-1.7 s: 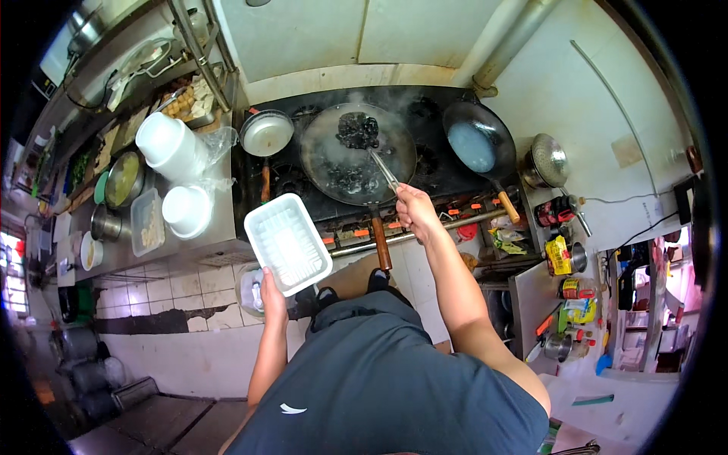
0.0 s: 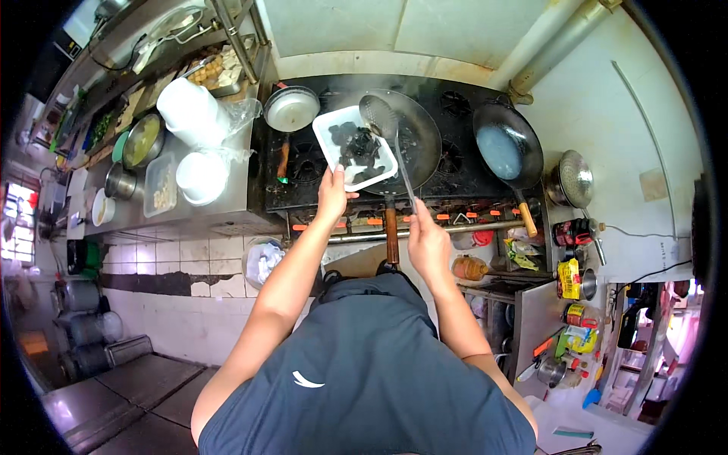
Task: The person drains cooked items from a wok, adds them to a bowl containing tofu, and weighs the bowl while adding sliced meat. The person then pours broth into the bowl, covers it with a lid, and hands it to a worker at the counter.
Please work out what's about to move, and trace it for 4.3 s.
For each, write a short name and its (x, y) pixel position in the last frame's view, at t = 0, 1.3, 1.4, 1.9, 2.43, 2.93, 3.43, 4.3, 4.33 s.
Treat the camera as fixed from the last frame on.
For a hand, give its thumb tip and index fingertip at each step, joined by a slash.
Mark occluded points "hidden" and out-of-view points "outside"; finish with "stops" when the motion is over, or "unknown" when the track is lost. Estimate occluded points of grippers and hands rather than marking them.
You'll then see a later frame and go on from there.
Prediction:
white plastic strainer basket: (355, 148) (244, 243) (244, 240) (252, 228) (250, 234) (272, 206) (312, 148) (341, 156) (341, 155)
metal slotted ladle: (398, 150) (380, 174) (387, 173) (418, 112) (411, 134) (416, 134) (417, 148) (376, 168) (376, 167)
black wood ear mushrooms: (356, 148) (248, 238) (249, 237) (258, 226) (257, 230) (278, 206) (314, 147) (343, 156) (342, 155)
left hand: (341, 166)/(344, 162) (233, 276)/(241, 267) (233, 273)/(241, 264) (239, 261)/(248, 253) (238, 266)/(247, 257) (249, 237)/(259, 229) (288, 162)/(291, 158) (323, 172)/(328, 170) (321, 173)/(327, 171)
right hand: (416, 217)/(420, 199) (396, 193)/(395, 190) (400, 191)/(398, 188) (432, 153)/(426, 146) (429, 165)/(425, 160) (435, 172)/(427, 164) (435, 187)/(429, 179) (399, 228)/(400, 210) (400, 228)/(401, 209)

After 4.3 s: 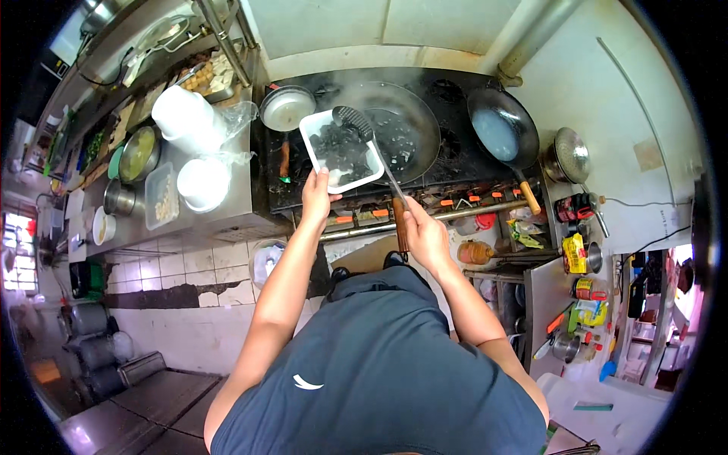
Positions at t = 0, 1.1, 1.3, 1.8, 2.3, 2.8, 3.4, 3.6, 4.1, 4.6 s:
white plastic strainer basket: (341, 150) (288, 232) (274, 240) (279, 214) (309, 187) (303, 167) (318, 148) (302, 144) (320, 148) (324, 147)
metal slotted ladle: (380, 157) (404, 153) (389, 165) (395, 155) (404, 156) (403, 159) (399, 154) (386, 151) (379, 163) (368, 167)
black wood ear mushrooms: (342, 150) (290, 231) (278, 239) (281, 214) (310, 187) (307, 170) (319, 150) (304, 150) (321, 148) (325, 149)
left hand: (324, 169)/(329, 167) (292, 269)/(288, 255) (281, 277)/(276, 263) (276, 252)/(276, 238) (294, 227)/(295, 213) (289, 197)/(299, 188) (302, 167)/(308, 167) (302, 170)/(307, 165) (322, 172)/(320, 170) (324, 174)/(324, 172)
right hand: (410, 215)/(408, 197) (418, 172)/(416, 171) (408, 181)/(401, 179) (414, 179)/(407, 178) (419, 191)/(413, 183) (409, 188)/(401, 183) (399, 181)/(396, 183) (385, 185)/(388, 188) (399, 218)/(399, 203) (402, 221)/(400, 206)

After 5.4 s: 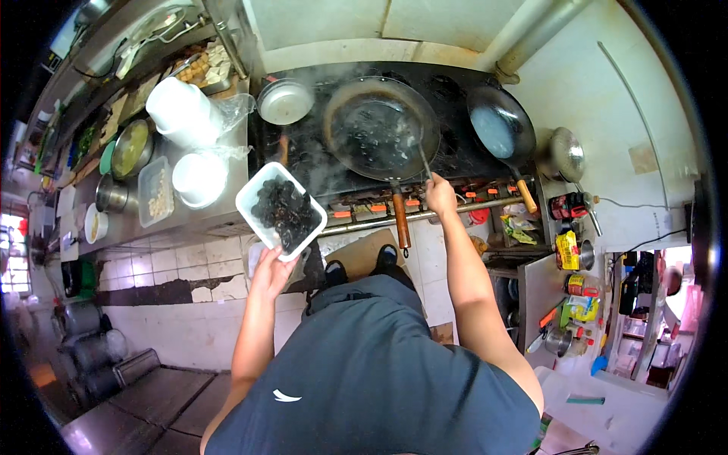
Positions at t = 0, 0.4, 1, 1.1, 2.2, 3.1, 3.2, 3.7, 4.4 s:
white plastic strainer basket: (281, 210) (273, 222) (310, 174) (322, 162) (339, 150) (305, 206) (304, 203) (314, 186) (330, 173)
metal slotted ladle: (422, 156) (377, 166) (392, 150) (400, 143) (424, 129) (382, 157) (381, 160) (392, 151) (409, 154)
black wood ear mushrooms: (284, 210) (276, 221) (313, 174) (325, 162) (342, 148) (306, 204) (306, 202) (315, 185) (332, 172)
left hand: (280, 247)/(282, 236) (274, 257)/(275, 247) (303, 206)/(303, 201) (316, 190)/(315, 187) (333, 183)/(332, 176) (292, 239)/(294, 230) (292, 236)/(291, 227) (297, 222)/(296, 208) (315, 206)/(311, 200)
right hand: (430, 179)/(431, 177) (394, 181)/(389, 177) (412, 177)/(406, 172) (420, 178)/(413, 172) (438, 182)/(439, 170) (406, 175)/(400, 171) (407, 177)/(401, 175) (421, 183)/(413, 178) (439, 197)/(431, 190)

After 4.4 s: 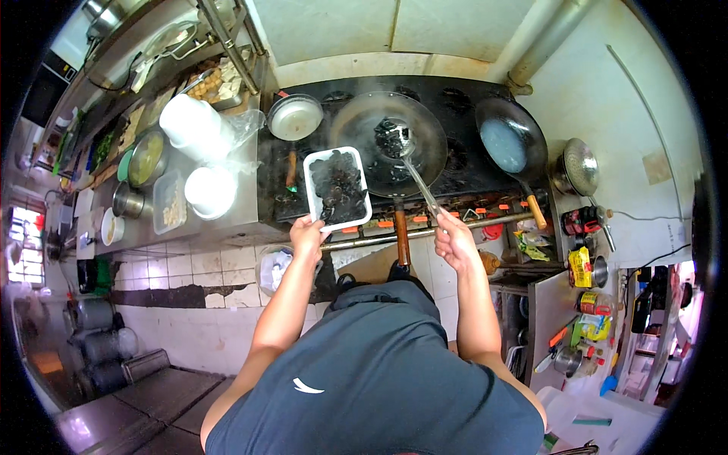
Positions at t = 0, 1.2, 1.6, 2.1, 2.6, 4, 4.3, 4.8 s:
metal slotted ladle: (412, 171) (435, 157) (394, 176) (390, 161) (391, 176) (406, 171) (385, 167) (404, 155)
right hand: (442, 215)/(435, 207) (443, 188)/(445, 181) (406, 196)/(401, 193) (405, 187)/(400, 181) (429, 222)/(421, 212) (416, 192)/(412, 192) (397, 182)/(392, 179) (423, 190)/(416, 184)

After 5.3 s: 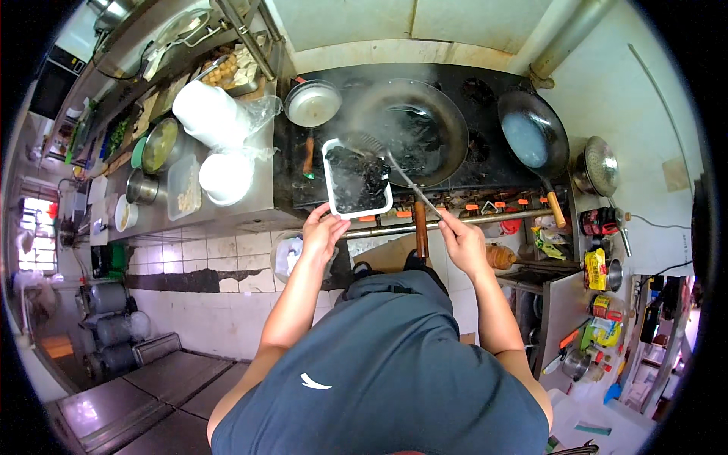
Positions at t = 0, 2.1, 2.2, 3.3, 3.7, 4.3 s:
metal slotted ladle: (396, 168) (449, 136) (450, 135) (448, 158) (415, 175) (420, 154)
right hand: (443, 224)/(444, 209) (463, 174)/(465, 165) (463, 172)/(465, 164) (459, 189)/(460, 181) (437, 198)/(429, 196) (456, 202)/(448, 188)

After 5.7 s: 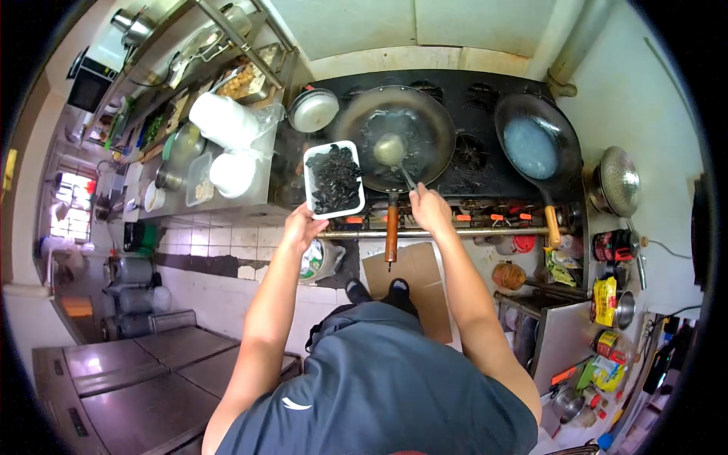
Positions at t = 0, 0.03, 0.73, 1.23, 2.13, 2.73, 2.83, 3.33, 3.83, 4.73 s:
white plastic strainer basket: (333, 179) (335, 179) (318, 199) (211, 253) (142, 183) (160, 167) (156, 170) (148, 191) (149, 186) (137, 188)
black wood ear mushrooms: (336, 179) (336, 178) (319, 198) (211, 252) (142, 182) (160, 167) (156, 169) (148, 190) (149, 185) (137, 187)
left hand: (313, 212)/(318, 199) (313, 211)/(318, 199) (305, 238)/(304, 227) (198, 291)/(200, 279) (135, 207)/(136, 201) (152, 189)/(151, 185) (147, 191)/(146, 186) (143, 210)/(144, 208) (143, 202)/(145, 200) (128, 192)/(130, 192)
right hand: (418, 190)/(419, 182) (420, 189)/(424, 178) (343, 224)/(349, 220) (230, 263)/(229, 261) (149, 185)/(151, 182) (163, 172)/(162, 169) (160, 175)/(159, 172) (150, 188)/(150, 186) (152, 177)/(155, 175) (134, 204)/(135, 201)

